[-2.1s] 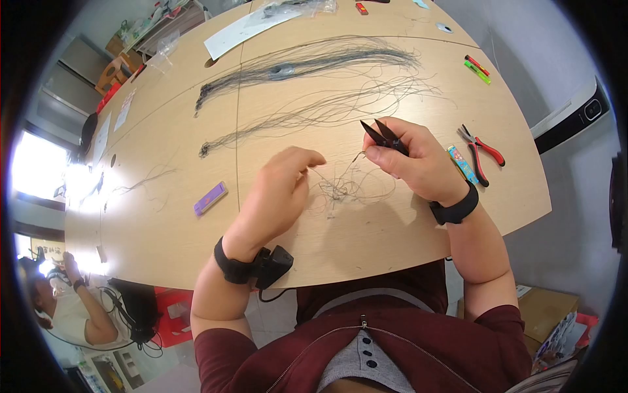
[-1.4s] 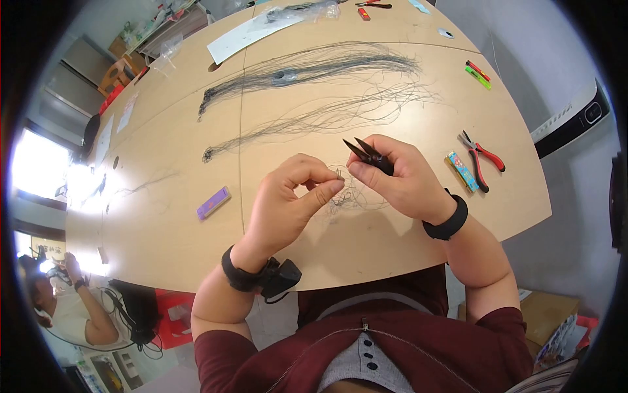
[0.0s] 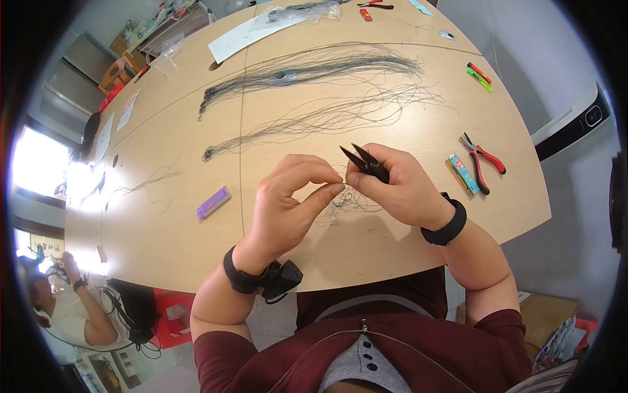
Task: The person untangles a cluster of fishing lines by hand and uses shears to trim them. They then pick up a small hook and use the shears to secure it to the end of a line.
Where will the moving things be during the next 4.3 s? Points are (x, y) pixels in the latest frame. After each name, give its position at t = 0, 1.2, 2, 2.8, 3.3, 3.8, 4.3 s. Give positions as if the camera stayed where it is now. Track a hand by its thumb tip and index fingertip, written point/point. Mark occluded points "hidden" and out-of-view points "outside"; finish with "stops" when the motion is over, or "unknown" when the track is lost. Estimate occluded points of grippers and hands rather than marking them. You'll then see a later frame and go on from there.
black thread shears: (369, 165) (359, 175) (359, 184) (351, 194) stops
fishing line with small hook: (345, 183) (330, 176) (337, 185) (336, 189) stops
left hand: (338, 190)/(336, 181) (321, 179)/(319, 170) (333, 192)/(336, 169) (331, 191)/(329, 185) (331, 194)/(329, 187) stops
right hand: (352, 180)/(354, 180) (350, 187)/(342, 179) (355, 189)/(341, 191) (354, 195)/(344, 211) (353, 197)/(343, 217) stops

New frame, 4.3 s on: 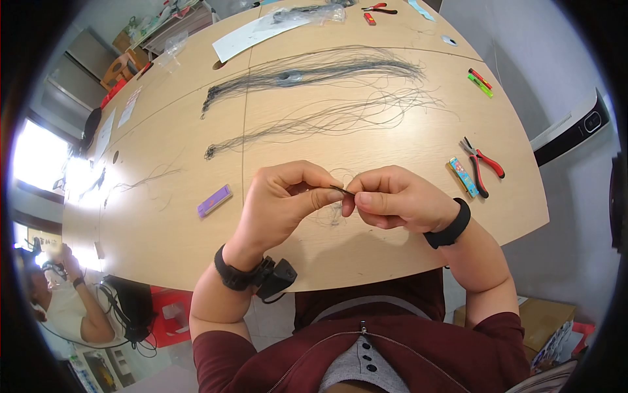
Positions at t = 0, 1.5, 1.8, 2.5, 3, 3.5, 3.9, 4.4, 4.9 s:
black thread shears: (352, 194) (371, 188) (382, 170) (379, 163) (452, 118) (491, 107) (513, 117) (480, 116) (435, 127)
tangled cluster of fishing lines: (337, 208) (337, 208) (337, 208) (337, 208) (381, 185) (454, 128) (448, 136) (440, 147) (405, 168)
fishing line with small hook: (342, 193) (343, 186) (343, 182) (335, 168) (315, 104) (315, 113) (326, 121) (324, 129) hidden
left hand: (336, 195)/(336, 190) (335, 191)/(336, 184) (335, 187)/(336, 180) (322, 171)/(327, 159) (209, 118)/(211, 107) (189, 127)/(189, 124) (198, 138)/(198, 137) (205, 142)/(205, 142) (271, 137)/(275, 129)
right hand: (357, 197)/(347, 215) (371, 182)/(357, 202) (360, 181)/(351, 164) (366, 157)/(342, 153) (456, 105)/(419, 92) (503, 99)/(478, 73) (527, 113)/(516, 83) (476, 111)/(453, 88) (416, 129)/(398, 116)

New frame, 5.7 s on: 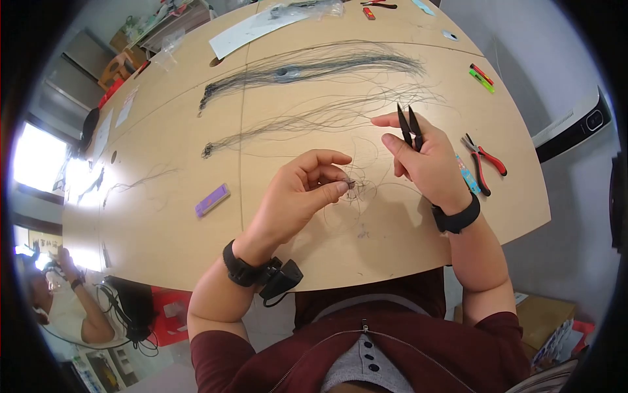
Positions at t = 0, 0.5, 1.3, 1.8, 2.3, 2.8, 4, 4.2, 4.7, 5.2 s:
black thread shears: (412, 135) (386, 157) (394, 154) (407, 142) (399, 150) (408, 143) (454, 114) (455, 113) (412, 133) (397, 144)
tangled cluster of fishing lines: (355, 187) (345, 186) (357, 181) (355, 184) (354, 185) (352, 183) (359, 235) stops
left hand: (346, 186)/(347, 161) (338, 176)/(335, 156) (349, 192)/(346, 177) (342, 191)/(341, 186) (344, 190)/(341, 182) (344, 192)/(341, 177) (355, 226)/(353, 215) (343, 209)/(338, 194) (316, 195)/(312, 186) (348, 225)/(349, 217)
right hand: (387, 141)/(377, 130) (366, 169)/(353, 160) (369, 165)/(360, 158) (378, 151)/(372, 144) (372, 160)/(366, 152) (381, 151)/(376, 144) (445, 96)/(435, 84) (445, 97)/(437, 81) (397, 134)/(380, 127) (380, 156)/(368, 146)

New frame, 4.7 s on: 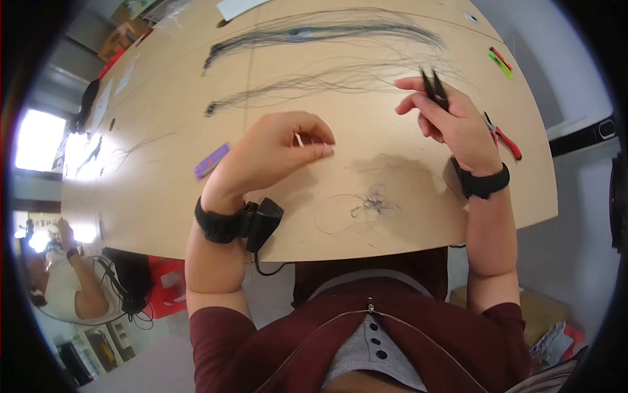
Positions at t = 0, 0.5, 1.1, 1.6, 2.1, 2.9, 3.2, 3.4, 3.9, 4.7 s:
black thread shears: (437, 96) (421, 107) (392, 141) (411, 118) (418, 111) (417, 119) (414, 120) (410, 127) (407, 144) (404, 127)
tangled cluster of fishing lines: (373, 204) (373, 204) (373, 204) (373, 204) (373, 204) (402, 156) (403, 156) (398, 157) (392, 160) (383, 161)
fishing line with small hook: hidden hidden hidden (355, 187) (361, 170) (322, 90) (293, 95) (275, 101) (254, 115) (361, 134)
left hand: (329, 153)/(324, 144) (360, 191)/(362, 181) (343, 134)/(343, 123) (348, 198)/(348, 186) (352, 171)/(353, 164) (236, 72)/(246, 65) (172, 71)/(180, 64) (152, 80)/(158, 73) (116, 109)/(121, 103) (353, 140)/(347, 133)
right hand: (421, 95)/(402, 87) (402, 116)/(388, 106) (380, 163)/(375, 140) (395, 133)/(396, 114) (395, 128)/(394, 113) (393, 137)/(386, 140) (393, 132)/(388, 137) (391, 141)/(391, 145) (405, 153)/(402, 144) (375, 137)/(368, 133)

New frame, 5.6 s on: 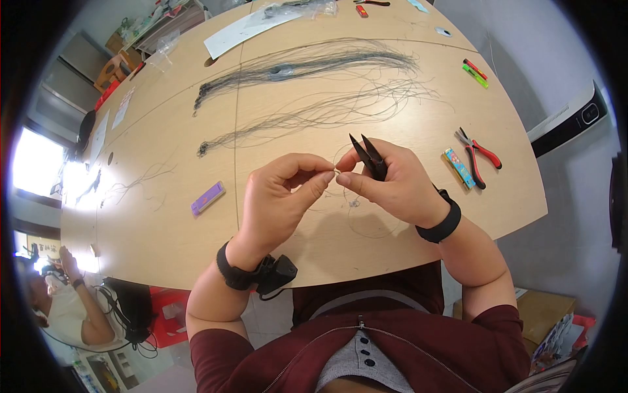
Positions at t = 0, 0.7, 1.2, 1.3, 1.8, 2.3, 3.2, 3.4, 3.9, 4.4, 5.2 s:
black thread shears: (372, 161) (366, 158) (353, 173) (353, 172) (350, 176) (356, 172) (349, 177) (351, 174) (348, 174) (352, 172) (380, 148)
fishing line with small hook: (336, 172) (330, 170) (322, 167) (323, 167) (324, 170) (326, 171) (326, 172) (325, 170) (326, 170) (328, 171) (291, 136)
left hand: (327, 177)/(328, 169) (317, 169)/(318, 164) (305, 160)/(305, 153) (308, 161)/(309, 154) (319, 170)/(303, 151) (319, 170)/(296, 147) (317, 169)/(296, 148) (315, 167)/(294, 147) (315, 168)/(293, 148) (316, 169)/(294, 149) (215, 124)/(205, 113)
right hand: (345, 177)/(348, 173) (352, 165)/(343, 159) (344, 186)/(334, 168) (345, 186)/(335, 167) (339, 190)/(336, 178) (343, 185)/(339, 178) (339, 189)/(337, 181) (340, 187)/(338, 179) (338, 187)/(337, 180) (339, 183)/(338, 177) (362, 160)/(358, 144)

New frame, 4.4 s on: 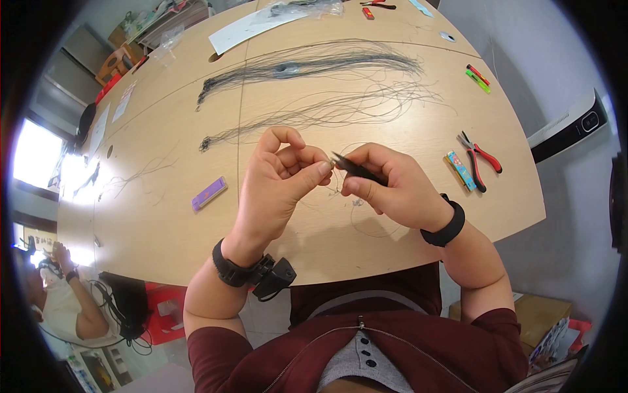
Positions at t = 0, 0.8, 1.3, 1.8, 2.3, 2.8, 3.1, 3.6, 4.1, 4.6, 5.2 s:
black thread shears: (359, 170) (388, 148) (467, 114) (494, 112) (488, 112) (416, 152) (406, 147) (410, 137) (408, 134) (411, 133) (374, 164)
tangled cluster of fishing lines: (350, 198) (350, 198) (401, 158) (408, 167) (412, 173) (406, 172) (387, 174) (388, 174) (387, 177) (387, 180) hidden
fishing line with small hook: (333, 169) (297, 133) (307, 102) (328, 117) (336, 131) (346, 134) hidden hidden hidden hidden hidden
fishing line with small hook: hidden hidden hidden hidden hidden hidden hidden (352, 174) (339, 166) (328, 153) (341, 167)
left hand: (324, 166)/(302, 145) (223, 117)/(214, 105) (172, 118)/(168, 114) (198, 135)/(198, 132) (201, 137)/(200, 133) (239, 118)/(239, 113) (341, 181)/(344, 154) (342, 170)/(350, 169) (325, 156)/(336, 145) (319, 157)/(317, 133) (331, 169)/(330, 153)
right hand: (347, 180)/(345, 175) (370, 158)/(366, 143) (456, 107)/(446, 89) (496, 93)/(489, 77) (489, 89)/(479, 76) (416, 169)/(421, 159) (387, 173)/(389, 169) (391, 139)/(377, 138) (389, 133)/(376, 135) (389, 134)/(379, 134) (348, 179)/(346, 161)

